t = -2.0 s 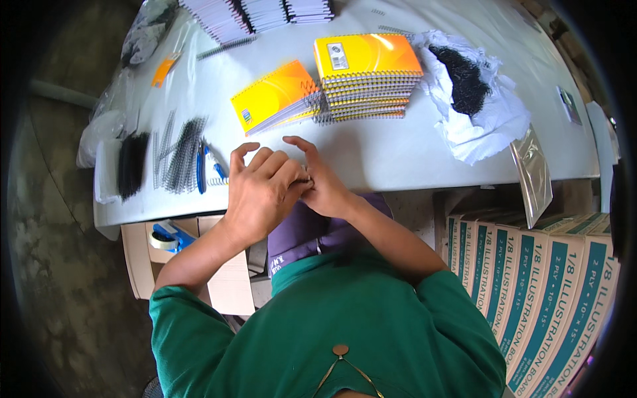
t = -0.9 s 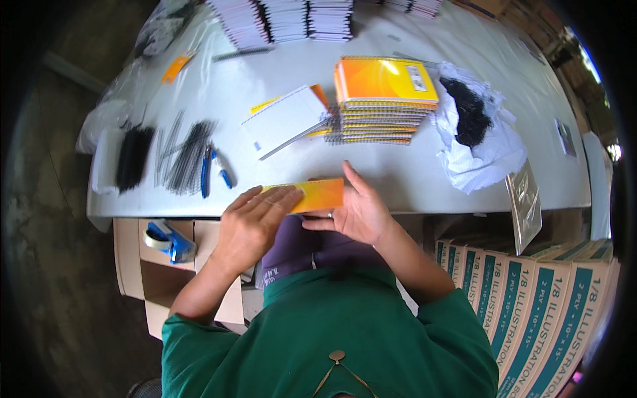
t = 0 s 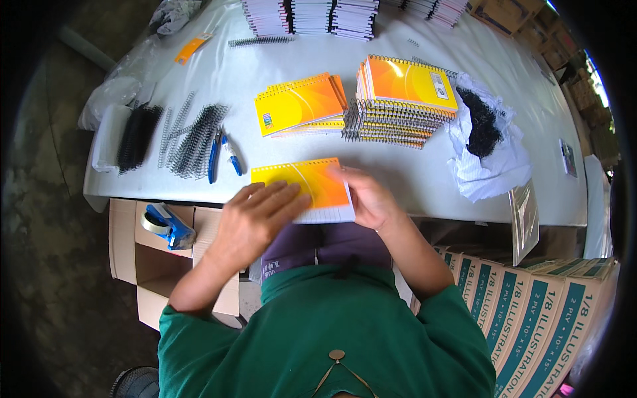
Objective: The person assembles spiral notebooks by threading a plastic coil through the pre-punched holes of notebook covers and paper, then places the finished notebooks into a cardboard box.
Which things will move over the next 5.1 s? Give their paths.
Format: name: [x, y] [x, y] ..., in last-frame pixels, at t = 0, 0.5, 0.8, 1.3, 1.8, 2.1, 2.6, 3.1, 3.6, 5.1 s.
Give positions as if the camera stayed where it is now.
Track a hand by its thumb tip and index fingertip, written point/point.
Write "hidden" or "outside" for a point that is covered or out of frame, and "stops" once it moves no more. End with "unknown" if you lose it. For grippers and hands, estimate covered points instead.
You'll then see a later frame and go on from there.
yellow-orange notebook: [302, 189] [310, 172] [309, 170] [312, 169] [307, 177] [299, 187] [303, 200] [298, 204] [300, 182] [414, 79]
yellow-orange notebook: [298, 105] [298, 105] [298, 105] [298, 105] [298, 105] [298, 105] [298, 105] [298, 105] [298, 105] [312, 196]
black spiral coil: hidden hidden [180, 113] [251, 167] [249, 163] [257, 170] [253, 176] [267, 188] [277, 174] [408, 97]
left hand: [281, 213]/[298, 186] [227, 138]/[217, 117] [186, 115]/[182, 105] [256, 166]/[256, 170] [264, 172]/[263, 152] [297, 224]/[272, 179] [302, 228]/[275, 169] [319, 222]/[299, 167] [317, 196]/[321, 176] [292, 209]/[308, 189]
right hand: [336, 166]/[314, 163] [320, 181]/[311, 162] [321, 176]/[312, 159] [322, 173]/[314, 158] [318, 183]/[307, 167] [313, 193]/[300, 176] [311, 203]/[293, 185] [303, 206]/[292, 181] [303, 190]/[313, 152] [353, 176]/[324, 179]

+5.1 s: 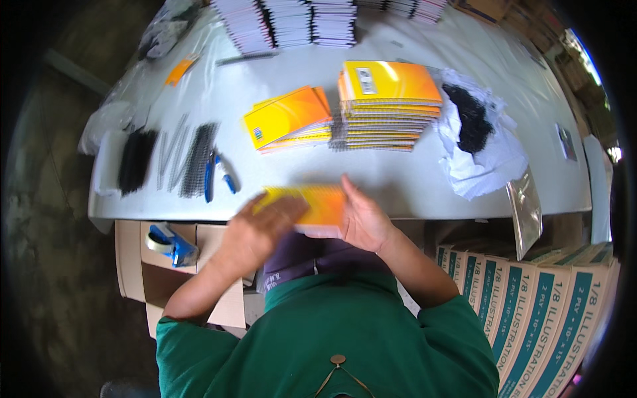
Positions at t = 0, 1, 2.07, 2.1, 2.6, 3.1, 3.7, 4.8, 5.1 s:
yellow-orange notebook: [304, 208] [308, 176] [298, 212] [297, 209] [296, 211] [297, 197] [297, 193] [412, 27] [394, 78]
black spiral coil: hidden [244, 166] [249, 194] [254, 187] [263, 193] [275, 188] [275, 186] [375, 83] [401, 61]
left hand: [284, 222]/[298, 202] [244, 165]/[248, 167] [284, 222]/[237, 172] [292, 235]/[256, 183] [314, 238]/[286, 191] [320, 222]/[323, 198] [317, 200]/[324, 188] [407, 66]/[397, 40] [386, 87]/[372, 80]
right hand: [341, 185]/[314, 190] [316, 180]/[307, 164] [310, 211]/[294, 199] [311, 211]/[295, 199] [304, 214]/[299, 178] [307, 202]/[324, 151] [305, 199]/[320, 148] [483, 85]/[460, 67] [443, 86]/[433, 79]

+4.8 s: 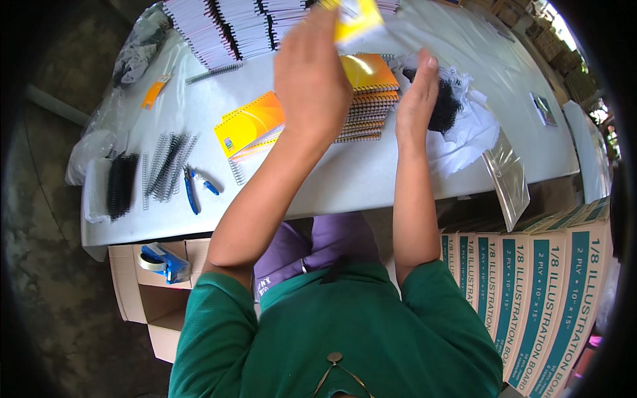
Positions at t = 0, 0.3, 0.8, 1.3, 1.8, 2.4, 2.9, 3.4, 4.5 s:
yellow-orange notebook: [346, 20] [343, 73] [336, 73] stops
yellow-orange notebook: [253, 122] [253, 122] [248, 124] [281, 186] [286, 173] [289, 173] [280, 193] [282, 193] [290, 170]
black spiral coil: [325, 81] [348, 55] [338, 54] stops
black spiral coil: [235, 169] [235, 169] [235, 169] [235, 169] [208, 134] [225, 168] [218, 168] [223, 183] [229, 187]
left hand: [347, 58]/[334, 35] [335, 82]/[321, 78] [248, 153]/[244, 133] [212, 135]/[207, 139] [215, 136]/[208, 135] [234, 162]/[235, 171] [274, 210]/[240, 168] [246, 198]/[229, 172] [213, 180]/[218, 160]
right hand: [430, 60]/[408, 49] [392, 70]/[384, 66] [375, 118]/[377, 104] [291, 190]/[278, 174] [298, 175]/[288, 160] [299, 177]/[289, 163] [292, 195]/[281, 179] [290, 195]/[281, 182] [299, 175]/[292, 161]

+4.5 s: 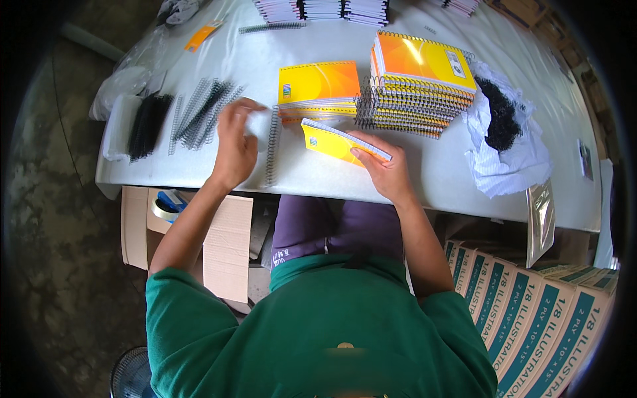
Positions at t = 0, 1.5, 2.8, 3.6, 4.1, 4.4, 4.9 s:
yellow-orange notebook: [343, 144] [341, 152] [320, 176] [310, 166] [311, 162] [316, 164] [324, 162]
black spiral coil: [272, 146] [270, 123] [269, 144] [287, 148] [286, 155] [291, 155] [302, 157]
left hand: [256, 135]/[266, 115] [294, 135]/[296, 125] [315, 217]/[283, 155] [333, 229]/[329, 175] [329, 178]/[334, 164] [331, 178]/[339, 167] [346, 179]/[353, 171]
right hand: [353, 152]/[349, 135] [351, 155]/[345, 139] [331, 180]/[319, 160] [316, 178]/[310, 152] [320, 170]/[329, 148] [315, 170]/[325, 149] [323, 175]/[332, 156]

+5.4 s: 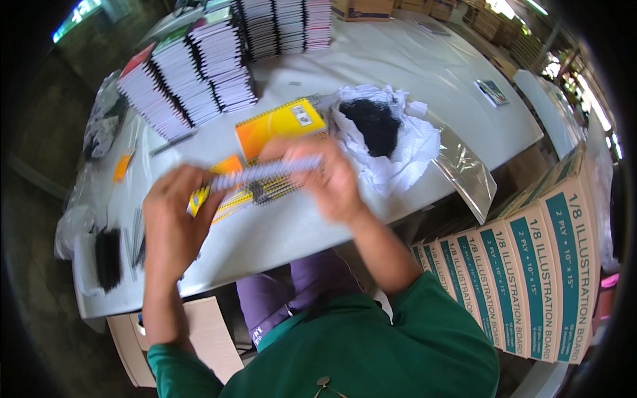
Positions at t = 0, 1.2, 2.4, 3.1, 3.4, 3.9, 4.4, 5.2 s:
yellow-orange notebook: [254, 181] [279, 126] [279, 126] [279, 126] [279, 126] [279, 126] [279, 126] hidden
yellow-orange notebook: [221, 171] [256, 231] [254, 231] [251, 265] [250, 269] [243, 259] [240, 257] [240, 118]
black spiral coil: [257, 173] [279, 146] [279, 146] [279, 146] [279, 146] [279, 146] [279, 146] hidden
black spiral coil: hidden hidden [194, 245] [207, 265] [210, 269] [224, 259] [221, 258] [272, 83]
left hand: [226, 195]/[215, 172] [157, 231]/[144, 225] [213, 250]/[209, 238] [267, 291]/[225, 258] [256, 271]/[199, 243] [277, 284]/[256, 255] [261, 264]/[257, 252] [239, 132]/[225, 116]
right hand: [286, 174]/[279, 150] [255, 229]/[241, 221] [258, 236]/[246, 225] [259, 264]/[238, 257] [256, 269]/[235, 250] [249, 264]/[238, 223] [249, 263]/[238, 220] [333, 100]/[326, 81]

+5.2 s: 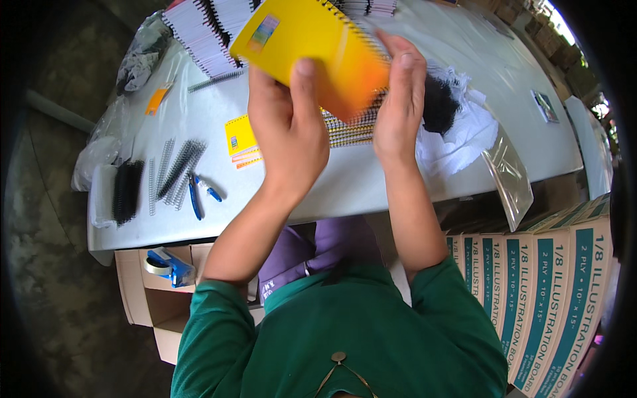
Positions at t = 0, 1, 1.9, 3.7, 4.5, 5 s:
yellow-orange notebook: [311, 55] [342, 74] stops
yellow-orange notebook: [241, 133] [277, 191] [276, 180] [276, 219] [272, 198] [269, 201]
black spiral coil: [353, 27] [344, 54] stops
black spiral coil: hidden hidden [226, 184] [245, 208] [249, 194] [246, 200]
left hand: [312, 64]/[297, 46] [264, 213]/[269, 195] [229, 183]/[230, 186] [300, 248]/[275, 209] [282, 208]/[281, 196] [287, 209]/[285, 197]
right hand: [417, 61]/[407, 42] [318, 174]/[299, 181] [292, 182]/[281, 168] [286, 214]/[266, 191] [276, 208]/[281, 157] [277, 206]/[278, 160]

